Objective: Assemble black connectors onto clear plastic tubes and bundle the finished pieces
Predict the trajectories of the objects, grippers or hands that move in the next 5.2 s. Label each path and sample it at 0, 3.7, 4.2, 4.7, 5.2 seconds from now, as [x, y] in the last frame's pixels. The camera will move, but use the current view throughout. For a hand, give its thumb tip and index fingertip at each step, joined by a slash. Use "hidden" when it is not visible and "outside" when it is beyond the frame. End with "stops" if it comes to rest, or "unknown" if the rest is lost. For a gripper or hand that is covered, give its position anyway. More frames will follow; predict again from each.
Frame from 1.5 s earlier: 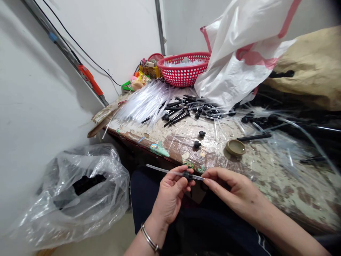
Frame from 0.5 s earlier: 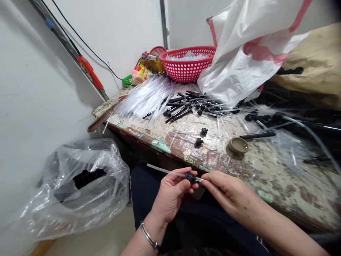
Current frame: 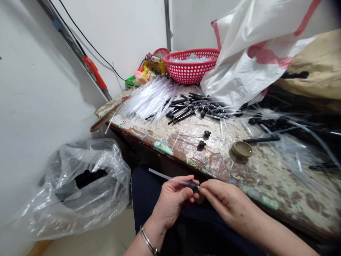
black connector with short clear tube: [192, 186] hidden hidden [178, 193] [183, 172]
long clear plastic tube: [199, 188] hidden hidden [217, 197] [199, 170]
black rod with clear tube end: hidden [223, 123] [282, 149] [287, 156] [244, 174]
right hand: [202, 191]/[199, 202] [210, 107]/[210, 96] [266, 145]/[262, 146] [268, 150]/[265, 149] [232, 172]/[226, 172]

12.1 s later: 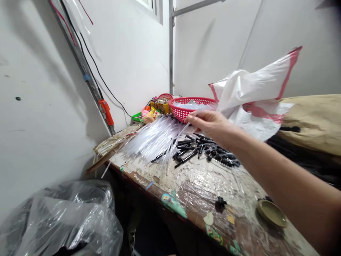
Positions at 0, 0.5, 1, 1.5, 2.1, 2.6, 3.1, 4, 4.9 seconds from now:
long clear plastic tube: [176, 141] hidden outside outside [303, 217] [289, 215] outside outside outside

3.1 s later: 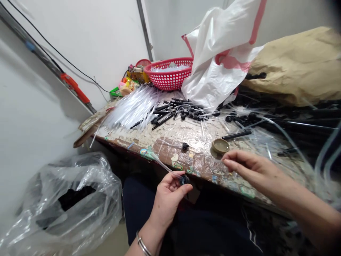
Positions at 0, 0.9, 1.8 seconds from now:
black connector with short clear tube: [184, 179] [173, 182] [174, 188]
long clear plastic tube: [219, 160] [186, 183] [184, 190]
left hand: [191, 185]/[185, 172] [174, 186]/[173, 176] [178, 195]/[175, 183]
right hand: [224, 163]/[222, 165] [193, 185]/[189, 186] [188, 194]/[187, 202]

